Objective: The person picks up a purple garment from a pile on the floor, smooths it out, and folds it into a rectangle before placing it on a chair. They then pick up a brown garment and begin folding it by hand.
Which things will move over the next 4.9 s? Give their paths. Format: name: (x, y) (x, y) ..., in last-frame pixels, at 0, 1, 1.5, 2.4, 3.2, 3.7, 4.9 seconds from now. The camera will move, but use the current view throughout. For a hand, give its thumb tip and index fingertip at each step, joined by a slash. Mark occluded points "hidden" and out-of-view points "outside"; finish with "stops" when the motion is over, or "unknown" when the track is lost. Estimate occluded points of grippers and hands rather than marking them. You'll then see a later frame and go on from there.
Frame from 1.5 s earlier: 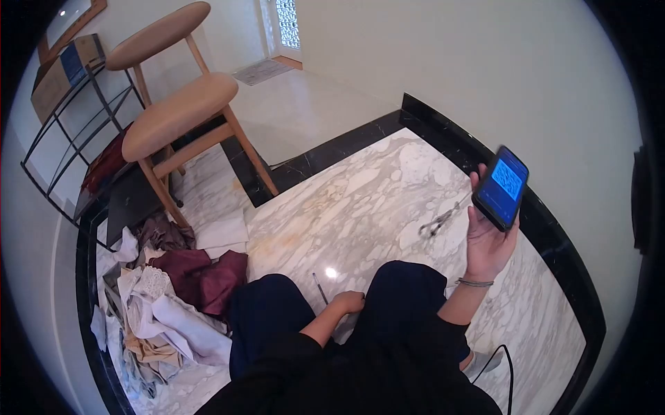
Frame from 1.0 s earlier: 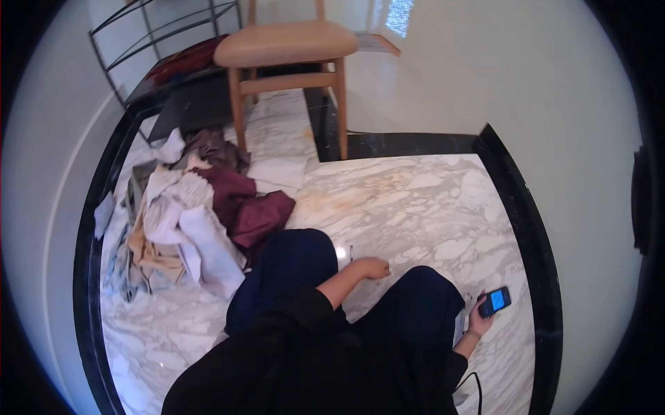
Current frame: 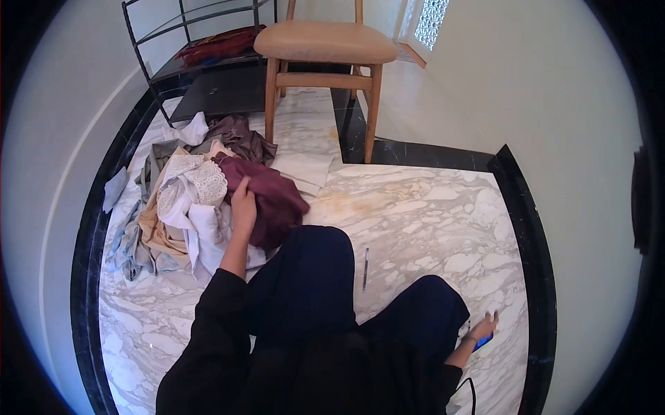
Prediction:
purple satin garment: (268, 199) (412, 240) (397, 242) (458, 235) (415, 229) (369, 223) (348, 206)
thin pen: (366, 268) (430, 346) (455, 375) (456, 364) stops
left hand: (249, 191)/(249, 178) (373, 200)/(375, 194) (390, 203)/(396, 206) (388, 219)/(396, 209) (234, 140)/(240, 129) (296, 189)/(295, 171) (386, 257)/(389, 253)
right hand: (488, 314)/(497, 311) (475, 304)/(477, 310) (461, 357)/(467, 361) (549, 250)/(547, 223) (569, 260)/(568, 247) (475, 230)/(467, 224) (391, 264)/(394, 250)

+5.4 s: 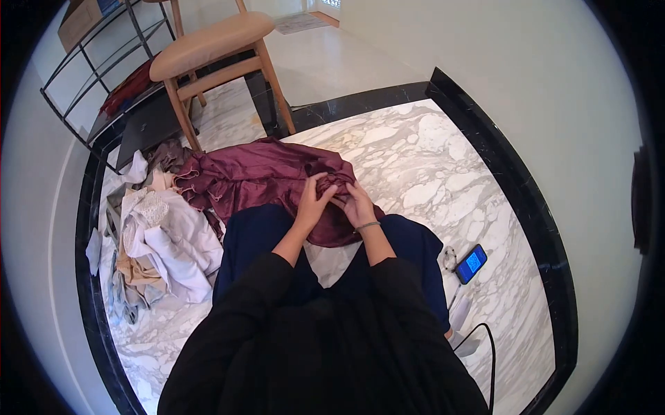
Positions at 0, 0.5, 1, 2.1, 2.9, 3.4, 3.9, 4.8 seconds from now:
purple satin garment: (272, 185) (275, 188) (334, 176) (370, 135) (357, 49) (352, 193) (364, 197) (373, 115)
left hand: (332, 187)/(325, 175) (335, 199)/(337, 191) (196, 164)/(199, 145) (144, 209)/(142, 181) unknown
right hand: (348, 183)/(344, 175) (340, 206)/(341, 177) (500, 164)/(497, 144) (574, 212)/(567, 213) unknown

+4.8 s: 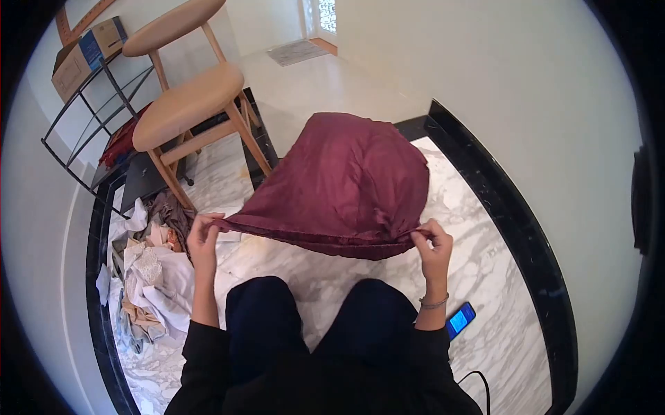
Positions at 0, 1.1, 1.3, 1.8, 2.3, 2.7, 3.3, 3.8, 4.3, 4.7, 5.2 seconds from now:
purple satin garment: (341, 187) (329, 206) stops
left hand: (216, 225)/(216, 225) (199, 361)/(202, 359) (216, 356)/(221, 352) (222, 362)/(229, 359) (222, 369)/(230, 367) (223, 368)/(233, 369) (196, 375)/(207, 374) (202, 370)/(205, 364) (195, 335)/(194, 335) (176, 374)/(181, 372) (194, 378)/(196, 379)
right hand: (414, 233)/(417, 236) (244, 346)/(259, 343) (250, 348)/(252, 346) (253, 367)/(249, 361) (362, 408)/(361, 399) outside (271, 391)/(263, 373) (268, 388)/(260, 367) (285, 344)/(293, 339) (273, 354)/(274, 355) (287, 389)/(284, 385)

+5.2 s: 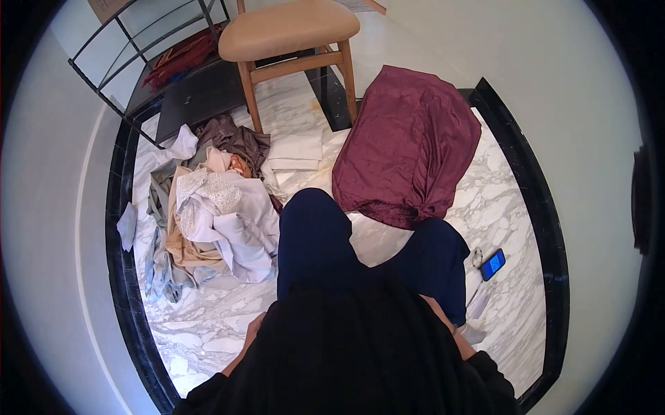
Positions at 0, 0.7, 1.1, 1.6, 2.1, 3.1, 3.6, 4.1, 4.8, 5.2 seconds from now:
purple satin garment: (406, 147) (406, 147) (406, 147) (391, 171) (395, 174) (403, 168) (405, 168) (412, 163) (413, 167) (417, 170)
left hand: (268, 320)/(268, 321) (251, 320)/(252, 324) (256, 298)/(256, 303) (249, 299)/(247, 302) (328, 218)/(328, 220) (369, 201)/(371, 197) (358, 196)/(366, 199) (346, 199)/(360, 196) (338, 194)/(340, 198) (363, 216)/(363, 226)
right hand: (412, 304)/(407, 301) (396, 243)/(400, 241) (378, 230)/(378, 206) (351, 255)/(348, 236) (380, 252)/(381, 242) (417, 217)/(419, 215) (383, 224)/(383, 218) (423, 218)/(430, 217) (438, 227)/(440, 226) (474, 232)/(467, 234)

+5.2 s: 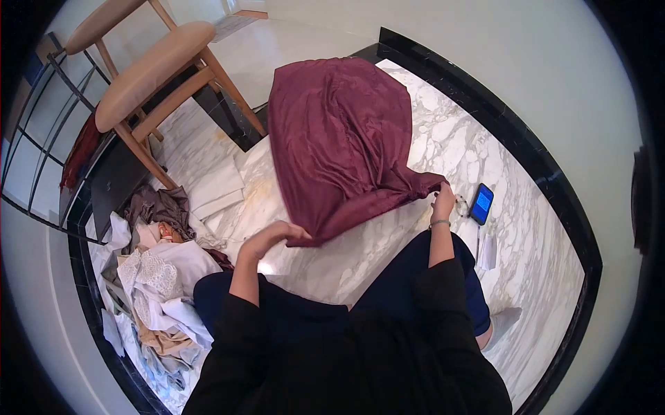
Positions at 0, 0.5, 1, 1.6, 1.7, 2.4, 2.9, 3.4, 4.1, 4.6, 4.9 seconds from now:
purple satin garment: (343, 147) (354, 168) (349, 161) (348, 158) (349, 164) (332, 162) (325, 163) (373, 224) (405, 133) (346, 179) (363, 200)
left hand: (296, 231)/(302, 241) (308, 224)/(297, 224) (287, 202)/(279, 203) (285, 211)/(287, 203) (303, 271)/(318, 256) (317, 227)/(318, 219) (338, 243)/(331, 231) (323, 266)/(331, 251) (166, 192)/(166, 175) (241, 262)/(233, 237) (265, 256)/(258, 243)
right hand: (443, 182)/(435, 187) (432, 184)/(433, 185) (425, 189)/(431, 184) (434, 183)/(424, 179) (427, 176)/(414, 169) (329, 227)/(319, 225) (364, 214)/(347, 197) (553, 233)/(559, 201) (597, 118)/(595, 105) (529, 179)/(527, 169) (490, 209)/(489, 194)

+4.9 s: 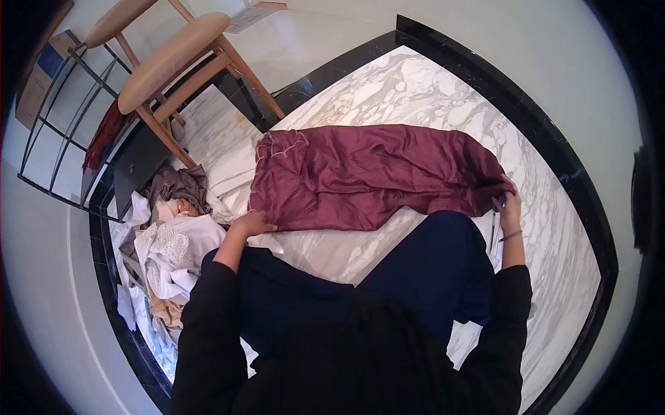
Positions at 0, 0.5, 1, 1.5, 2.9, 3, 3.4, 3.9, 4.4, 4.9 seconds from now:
purple satin garment: (372, 176) (368, 175) (365, 177) (366, 178) (366, 181) (369, 182) (373, 185) (367, 194) (384, 122) (391, 175)
left hand: (275, 230)/(270, 218) (313, 197)/(323, 176) (284, 181)/(276, 175) (267, 175)/(275, 163) (260, 212)/(248, 211) (265, 215)/(260, 215) (207, 168)/(209, 166) (173, 163)/(172, 157) (194, 163)/(192, 158) (265, 206)/(263, 194)
right hand: (504, 192)/(502, 176) (470, 200)/(466, 187) (487, 201)/(487, 195) (490, 203)/(489, 199) (501, 209)/(498, 205) (501, 209)/(499, 204) (550, 184)/(548, 172) (548, 149)/(546, 146) (572, 161)/(570, 151) (542, 165)/(539, 157)

